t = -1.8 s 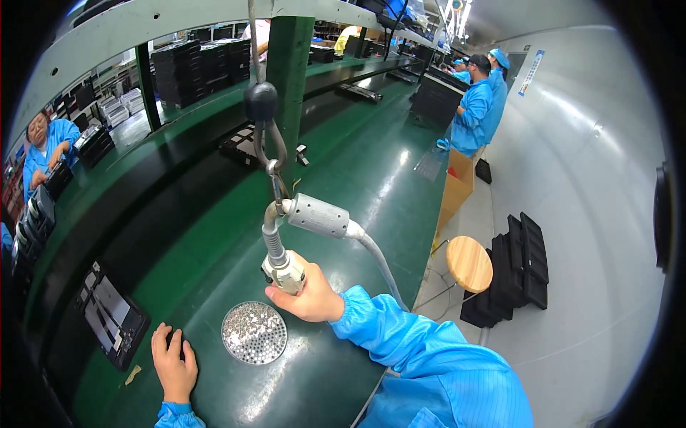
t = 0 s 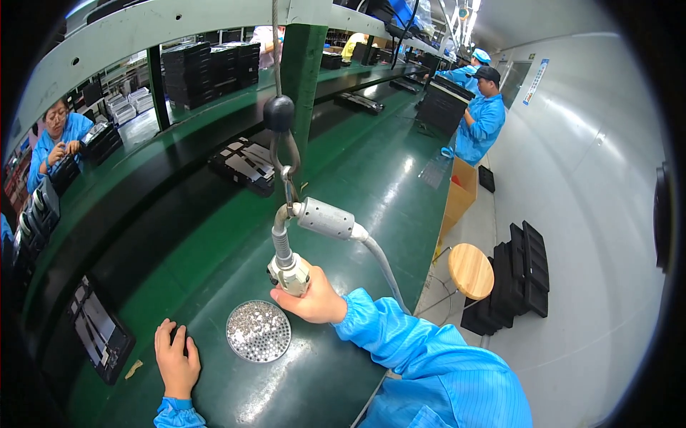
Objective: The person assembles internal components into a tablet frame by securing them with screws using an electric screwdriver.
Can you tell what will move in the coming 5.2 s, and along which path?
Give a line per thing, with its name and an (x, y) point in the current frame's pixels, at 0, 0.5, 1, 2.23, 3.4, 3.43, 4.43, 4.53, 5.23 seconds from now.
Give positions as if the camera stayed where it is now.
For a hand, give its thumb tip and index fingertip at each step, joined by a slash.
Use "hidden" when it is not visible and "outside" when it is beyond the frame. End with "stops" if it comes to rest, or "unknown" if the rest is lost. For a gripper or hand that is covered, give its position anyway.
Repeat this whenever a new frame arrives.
electric screwdriver: (290, 275) (289, 276) (289, 277) (289, 278) (298, 266) (292, 266) (324, 255) (327, 251) (321, 255)
black tablet frame with silver battery: (247, 165) (247, 165) (247, 165) (247, 165) (247, 165) (247, 165) (160, 355) (142, 398) (189, 404)
right hand: (272, 295)/(271, 267) (272, 297)/(269, 270) (272, 297)/(269, 269) (271, 298)/(267, 272) (280, 283)/(280, 257) (276, 285)/(275, 257) (298, 280)/(301, 264) (302, 278)/(299, 252) (295, 275)/(291, 255)

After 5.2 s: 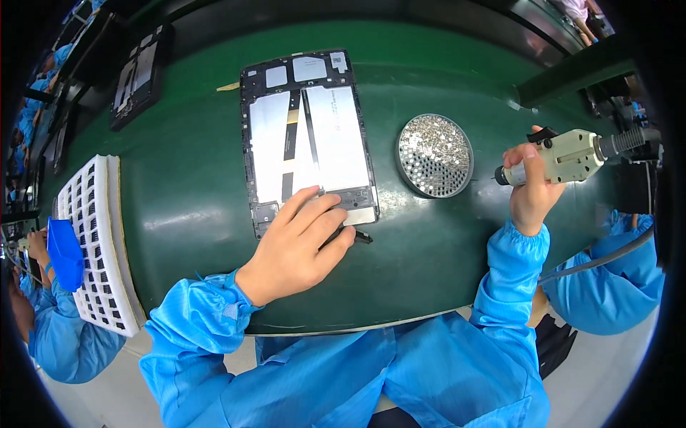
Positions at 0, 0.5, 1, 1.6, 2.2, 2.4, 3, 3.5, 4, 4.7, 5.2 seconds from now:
electric screwdriver: (560, 159) (562, 161) (563, 163) (568, 153) (520, 165) (517, 162) (514, 163) (460, 183) (449, 179) (457, 189) (497, 161)
black tablet frame with silver battery: (307, 144) (307, 135) (307, 132) (308, 121) (310, 121) (312, 122) (310, 123) stops
left hand: (339, 243)/(345, 231) (345, 227)/(352, 210) (350, 234)/(353, 220) (335, 228)/(361, 210) (349, 225)/(372, 208) (350, 224)/(373, 207) (351, 224)/(371, 206) (355, 226)/(370, 206) (360, 224)/(371, 205) (360, 224)/(371, 206) (355, 226)/(371, 210)
right hand: (527, 147)/(531, 129) (529, 146)/(532, 131) (532, 150)/(536, 130) (539, 145)/(539, 115) (479, 170)/(496, 130) (478, 168)/(495, 129) (477, 168)/(493, 126) (437, 209)/(451, 154) (429, 208)/(443, 151) (438, 209)/(448, 160) (460, 163)/(481, 124)

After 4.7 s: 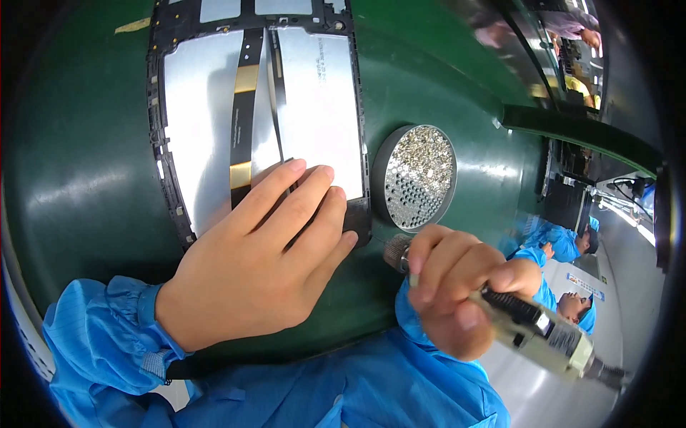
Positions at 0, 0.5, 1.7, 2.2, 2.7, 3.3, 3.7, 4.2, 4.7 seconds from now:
electric screwdriver: (514, 321) (537, 262) (496, 367) (486, 380) (533, 371) (550, 247) (545, 237) (529, 214) (522, 204)
black tablet frame with silver battery: (260, 116) (264, 109) (227, 132) (212, 127) (208, 127) (270, 111) outside hidden hidden
left hand: (319, 261)/(335, 235) (310, 262)/(334, 240) (307, 270)/(306, 252) (302, 269)/(299, 249) (296, 266)/(308, 249) (279, 262)/(286, 250) (270, 152)/(312, 127) (299, 92)/(329, 58) (311, 98)/(332, 60)
right hand: (475, 322)/(514, 274) (494, 241)/(529, 197) (437, 364)/(497, 312) (411, 369)/(476, 319) (480, 361)/(547, 307) (520, 219)/(541, 197) (520, 207)/(537, 190) (502, 192)/(521, 177) (498, 185)/(512, 167)

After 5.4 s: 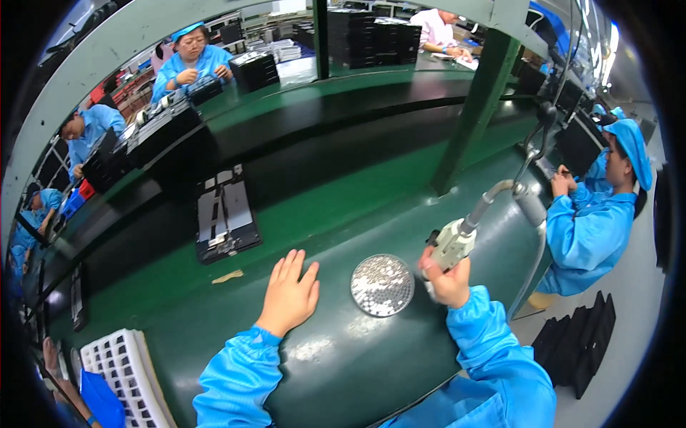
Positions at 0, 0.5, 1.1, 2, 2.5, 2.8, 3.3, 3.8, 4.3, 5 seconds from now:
electric screwdriver: (450, 246) (448, 248) (460, 245) (463, 209) (459, 204) (458, 201) (458, 203) (458, 203) (457, 204) hidden
left hand: (315, 285)/(315, 265) (316, 283)/(315, 263) (318, 285)/(315, 267) (325, 279)/(316, 254) (333, 275)/(324, 251) (335, 276)/(327, 251) unknown
right hand: (425, 261)/(430, 244) (418, 267)/(429, 235) (432, 259)/(442, 228) (434, 229)/(445, 209) (428, 228)/(427, 219) (426, 225)/(424, 222) (423, 229)/(422, 227) unknown

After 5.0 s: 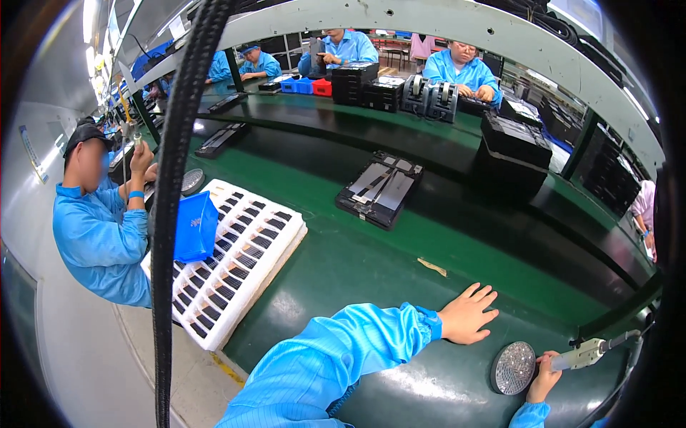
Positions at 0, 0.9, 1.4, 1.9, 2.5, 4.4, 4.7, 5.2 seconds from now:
electric screwdriver: hidden (579, 354) (579, 354) (577, 353) (578, 350) (580, 331) stops
small blue plastic bin: (195, 227) (195, 227) (195, 227) (195, 227) (195, 227) (207, 233) stops

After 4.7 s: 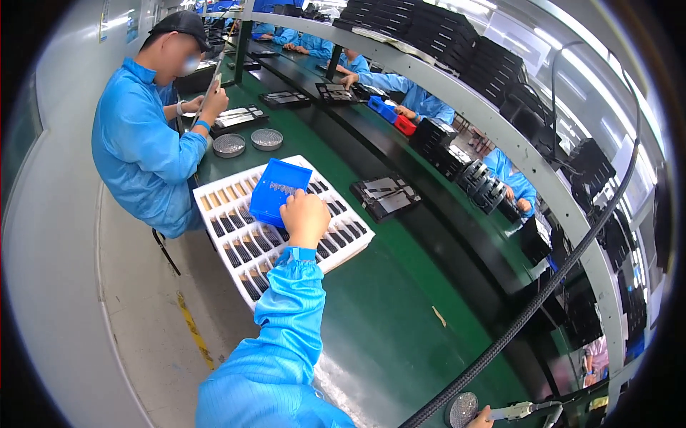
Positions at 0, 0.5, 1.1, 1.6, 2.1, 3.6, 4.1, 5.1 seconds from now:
electric screwdriver: (512, 412) (515, 411) (515, 414) (505, 419) (504, 422) outside outside outside
left hand: (322, 204)/(312, 207) (319, 205)/(306, 215) (417, 261)/(410, 249) (430, 330)/(428, 325) (430, 336)/(416, 338) (416, 341)/(407, 337) (432, 349)/(428, 346) (433, 339)/(426, 337)
right hand: (489, 405)/(487, 408) (491, 404)/(486, 408) (492, 407)/(490, 408) (483, 410)/(479, 412) (484, 413)/(479, 414) (479, 423)/(486, 421) outside outside/(493, 416)

